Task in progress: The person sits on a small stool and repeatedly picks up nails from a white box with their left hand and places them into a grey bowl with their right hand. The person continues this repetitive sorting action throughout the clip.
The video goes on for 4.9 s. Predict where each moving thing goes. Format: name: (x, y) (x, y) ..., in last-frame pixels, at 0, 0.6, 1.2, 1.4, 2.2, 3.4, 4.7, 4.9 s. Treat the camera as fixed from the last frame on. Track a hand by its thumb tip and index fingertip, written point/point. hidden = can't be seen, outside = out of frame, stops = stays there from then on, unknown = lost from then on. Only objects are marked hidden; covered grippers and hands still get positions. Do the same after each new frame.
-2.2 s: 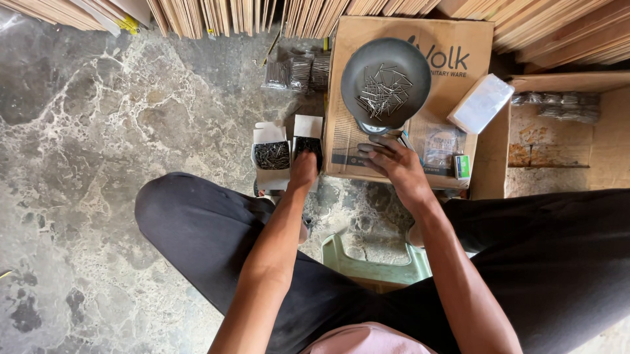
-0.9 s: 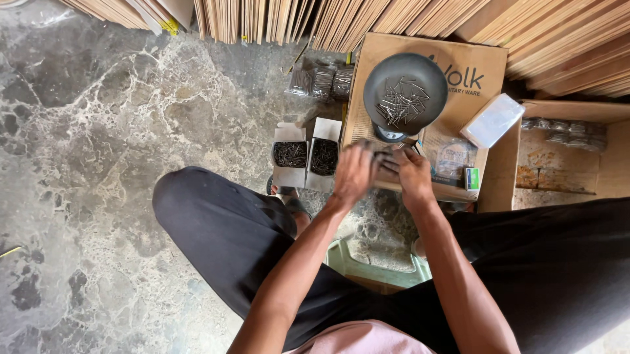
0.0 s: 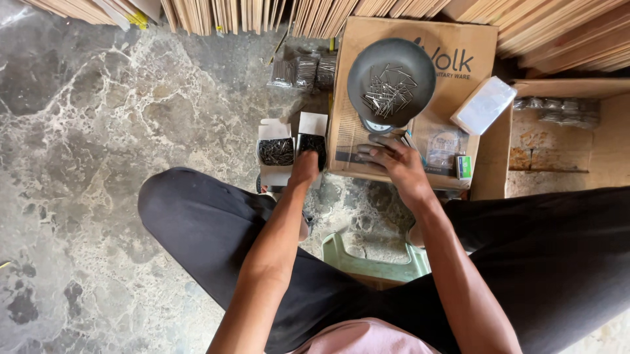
left hand: (314, 166)/(315, 163) (317, 167)/(316, 164) (315, 164)/(314, 156) (314, 164)/(312, 150) (355, 153)/(365, 141) (314, 167)/(316, 164) (321, 168)/(319, 171) (320, 165)/(319, 168)
right hand: (368, 152)/(368, 136) (367, 156)/(364, 141) (368, 158)/(365, 141) (368, 158)/(366, 143) (368, 145)/(352, 154) (382, 153)/(383, 125) (376, 151)/(372, 138) (374, 151)/(371, 139)

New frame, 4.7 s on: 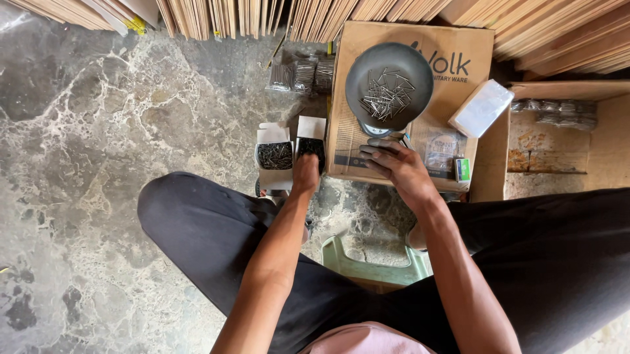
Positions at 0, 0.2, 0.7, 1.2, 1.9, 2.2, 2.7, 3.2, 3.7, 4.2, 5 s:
pinch of nails: hidden hidden hidden hidden (346, 157) (363, 159) (393, 123) hidden hidden hidden hidden
left hand: (320, 171)/(318, 174) (319, 169)/(317, 171) (314, 170)/(313, 167) (310, 164)/(308, 162) (339, 161)/(343, 153) (355, 162)/(353, 151) (307, 171)/(308, 160) (313, 173)/(314, 171) (316, 173)/(315, 173) (313, 164)/(311, 154) (332, 152)/(333, 138)
right hand: (374, 155)/(370, 142) (372, 156)/(369, 143) (373, 157)/(368, 145) (371, 160)/(366, 147) (358, 156)/(350, 162) (375, 149)/(369, 153) (391, 137)/(399, 118) (375, 152)/(382, 126) (374, 156)/(375, 135) (373, 157)/(374, 137) (364, 160)/(363, 148)

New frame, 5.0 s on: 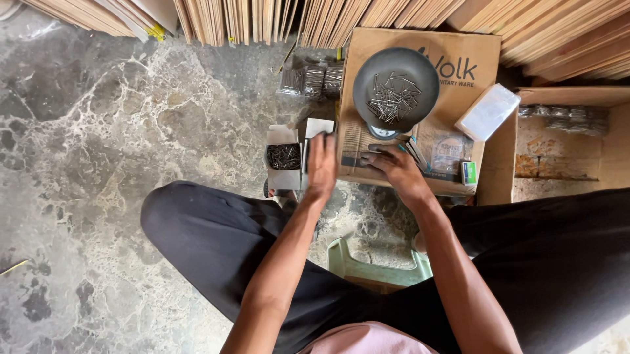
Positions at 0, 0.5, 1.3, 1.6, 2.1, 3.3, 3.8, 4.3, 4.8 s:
left hand: (340, 152)/(341, 138) (374, 169)/(382, 159) (319, 172)/(321, 160) (322, 178)/(323, 169) (321, 171)/(322, 163) (323, 168)/(322, 162) (323, 172)/(322, 164) (323, 170)/(320, 155) (322, 168)/(324, 163)
right hand: (370, 157)/(370, 146) (382, 143)/(376, 144) (379, 150)/(384, 130) (372, 155)/(374, 139) (367, 159)/(365, 149) (370, 160)/(368, 151) (369, 160)/(368, 152) stops

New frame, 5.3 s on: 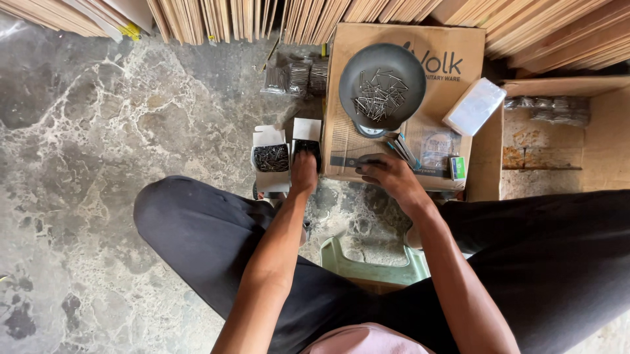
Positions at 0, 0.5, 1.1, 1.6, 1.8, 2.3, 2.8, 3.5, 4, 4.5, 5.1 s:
pinch of nails: hidden hidden (372, 147) (384, 120) hidden hidden hidden hidden hidden hidden hidden
left hand: (311, 168)/(309, 157) (314, 162)/(307, 146) (361, 163)/(374, 154) (307, 158)/(310, 152) (308, 171)/(311, 159) (314, 176)/(314, 168) (314, 173)/(311, 162) (320, 144)/(315, 141) (422, 166)/(428, 158) (428, 160)/(438, 151) (443, 145)/(433, 148)
right hand: (361, 167)/(359, 157) (346, 172)/(346, 162) (378, 146)/(370, 142) (384, 133)/(392, 118) (371, 148)/(372, 134) (347, 173)/(347, 162) (351, 170)/(352, 158) (367, 167)/(366, 160) (457, 148)/(460, 143) (443, 159)/(455, 142) (437, 159)/(441, 152)

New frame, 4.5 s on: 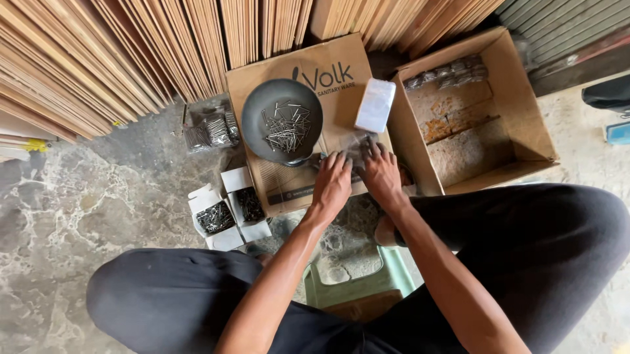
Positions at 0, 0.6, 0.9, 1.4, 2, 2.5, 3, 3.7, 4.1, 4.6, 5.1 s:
small clear plastic bag: (358, 160) (341, 171) (331, 184) (308, 202) (297, 201) (291, 207) (296, 211) (297, 214) (294, 194) (294, 189) (288, 190)
left hand: (343, 174)/(348, 162) (341, 163)/(337, 166) (322, 180)/(320, 180) (297, 200)/(298, 199) (289, 194)/(290, 192) (286, 201)/(288, 192) (293, 204)/(293, 201) (297, 210)/(297, 203) (296, 208)/(297, 199) (289, 203)/(287, 196) (286, 201)/(282, 199)
right hand: (358, 166)/(362, 147) (341, 177)/(343, 169) (329, 187)/(347, 165) (315, 196)/(312, 191) (301, 194)/(304, 189) (288, 197)/(290, 190) (299, 199)/(300, 198) (306, 216)/(303, 207) (303, 207)/(307, 198) (306, 202)/(315, 194) (302, 194)/(307, 191)

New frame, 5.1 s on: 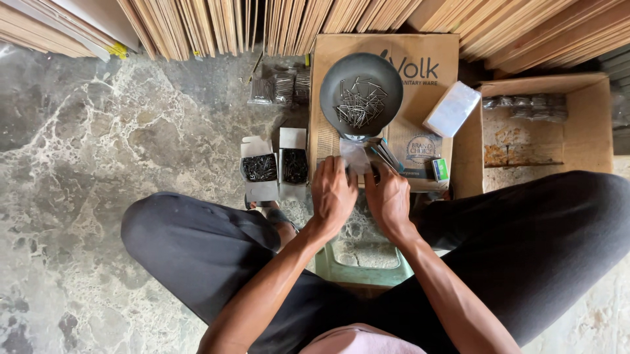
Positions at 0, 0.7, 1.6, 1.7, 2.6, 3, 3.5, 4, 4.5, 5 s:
small clear plastic bag: (356, 157) (358, 158) (364, 170) (364, 171) (371, 177) (366, 173) (368, 173) (369, 174) (369, 180) (371, 171)
left hand: (350, 167)/(348, 164) (351, 174)/(348, 171) (356, 165)/(362, 164) (356, 165)/(363, 165) (367, 163)/(369, 167) (364, 162)/(366, 163) (373, 172)/(372, 170) (370, 168)/(367, 173) (377, 159)/(379, 171) (366, 182)/(359, 167)
right hand: (367, 167)/(369, 166) (374, 171)/(375, 162) (377, 169)/(370, 172) (377, 169)/(368, 172) (378, 172)/(374, 173) (378, 168)/(372, 168) (379, 165)/(367, 163) (376, 158)/(364, 170) (366, 179)/(366, 193) (374, 179)/(371, 181)

